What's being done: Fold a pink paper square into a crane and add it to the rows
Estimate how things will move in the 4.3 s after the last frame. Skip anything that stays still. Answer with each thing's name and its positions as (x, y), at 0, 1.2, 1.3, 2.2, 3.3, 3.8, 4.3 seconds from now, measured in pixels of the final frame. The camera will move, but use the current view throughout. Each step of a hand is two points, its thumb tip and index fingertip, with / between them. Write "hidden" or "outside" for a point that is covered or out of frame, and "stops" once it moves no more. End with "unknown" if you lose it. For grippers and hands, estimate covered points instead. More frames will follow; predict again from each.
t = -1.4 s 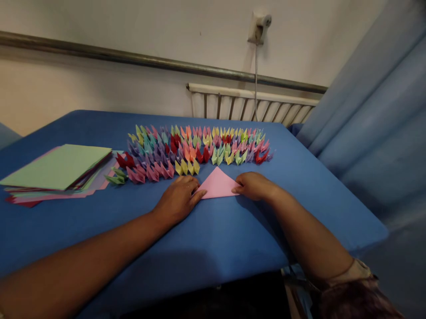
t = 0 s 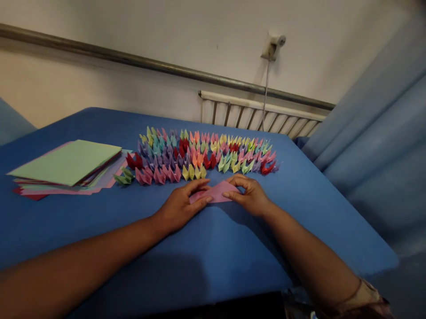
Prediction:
pink origami paper: (218, 192) (217, 200) (217, 201) (215, 206) (215, 208) (215, 208) (220, 199)
left hand: (212, 199)/(211, 185) (208, 197)/(208, 205) (208, 196)/(206, 205) (212, 200)/(209, 208) (211, 201)/(207, 211) (211, 201)/(207, 212) (209, 202)/(206, 204)
right hand: (224, 193)/(227, 193) (225, 193)/(231, 199) (225, 194)/(231, 198) (221, 200)/(228, 204) (220, 200)/(228, 203) (219, 201)/(222, 190) (226, 189)/(226, 183)

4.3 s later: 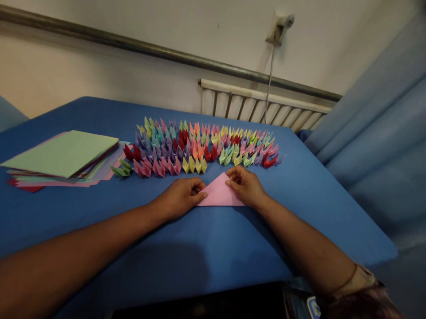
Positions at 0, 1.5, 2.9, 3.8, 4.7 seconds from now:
left hand: (209, 195)/(206, 197) (228, 228)/(233, 200) (222, 179)/(216, 184) (223, 182)/(216, 192) (223, 182)/(213, 193)
right hand: (226, 182)/(226, 176) (222, 182)/(220, 176) (223, 180)/(226, 183) (224, 181)/(226, 187) (224, 183)/(228, 189)

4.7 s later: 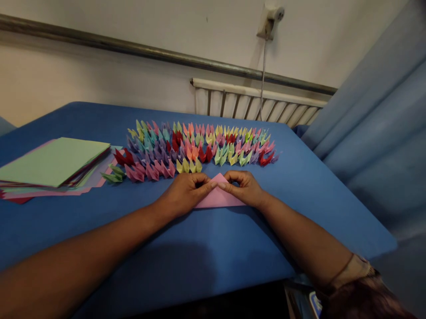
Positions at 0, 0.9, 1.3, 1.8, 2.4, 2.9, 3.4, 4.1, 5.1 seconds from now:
left hand: (218, 184)/(209, 195) (217, 185)/(208, 194) (216, 184)/(208, 195) (217, 184)/(207, 196) (218, 184)/(207, 196) (217, 186)/(209, 194) (217, 186)/(209, 194) (214, 183)/(208, 193) (209, 184)/(206, 189)
right hand: (218, 185)/(224, 190) (219, 187)/(225, 192) (219, 186)/(225, 191) (219, 186)/(225, 192) (219, 185)/(225, 191) (219, 185)/(224, 192) (219, 186)/(224, 192) (218, 184)/(226, 189) (224, 182)/(218, 179)

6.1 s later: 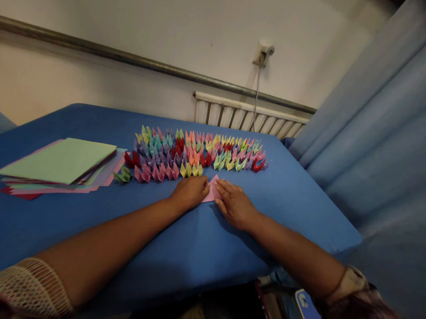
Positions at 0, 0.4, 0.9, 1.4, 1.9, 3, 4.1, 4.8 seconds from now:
left hand: (208, 186)/(207, 188) (207, 188)/(210, 178) (197, 237)/(194, 208) (232, 229)/(226, 192) unknown
right hand: (217, 201)/(215, 186) (213, 204)/(212, 189) (212, 212)/(213, 189) (213, 211)/(211, 190) (233, 210)/(237, 190) (202, 215)/(208, 188) (233, 191)/(234, 178) (224, 196)/(224, 179)

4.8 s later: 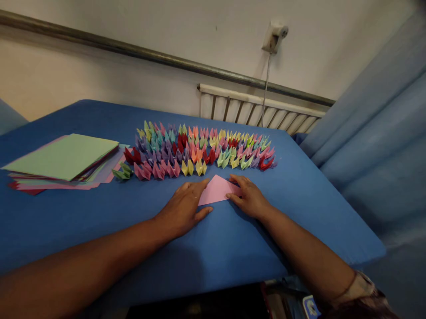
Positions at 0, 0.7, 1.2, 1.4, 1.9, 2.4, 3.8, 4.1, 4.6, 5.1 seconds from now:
pink origami paper: (217, 191) (219, 192) (225, 194) (223, 201) (222, 205) (223, 200) (220, 197) (219, 196) (220, 197) (228, 210)
left hand: (211, 208)/(210, 183) (209, 205)/(214, 179) (206, 206)/(214, 209) (211, 218)/(219, 224) (217, 227)/(228, 223) (213, 217)/(217, 218) (210, 204)/(212, 193) (208, 204)/(205, 193) (207, 203)/(202, 204) (215, 217)/(212, 221)
right hand: (227, 196)/(228, 178) (231, 193)/(227, 189) (248, 187)/(249, 185) (254, 193)/(248, 172) (237, 237)/(224, 208) (239, 212)/(235, 215) (223, 202)/(234, 188) (222, 205)/(232, 191) (226, 203)/(230, 192) (224, 206)/(226, 183)

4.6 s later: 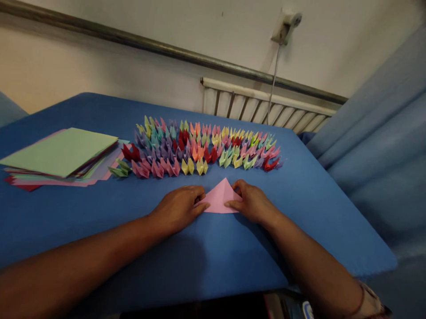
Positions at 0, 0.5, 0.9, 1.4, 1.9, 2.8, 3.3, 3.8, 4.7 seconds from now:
pink origami paper: (222, 198) (229, 212) (233, 218) (223, 202) (220, 197) (215, 206) (212, 204) (205, 186) (217, 208)
left hand: (207, 204)/(203, 205) (216, 219)/(212, 223) (212, 216)/(209, 220) (215, 200)/(204, 213) (215, 197)/(209, 203) (214, 196)/(212, 204) (212, 190)/(209, 196) (198, 175)/(196, 178) (219, 193)/(216, 201)
right hand: (227, 204)/(232, 192) (225, 208)/(228, 183) (230, 210)/(229, 182) (223, 207)/(224, 187) (224, 199)/(236, 206) (223, 204)/(232, 212) (220, 208)/(231, 213) (227, 192)/(234, 197) (218, 198)/(220, 203)

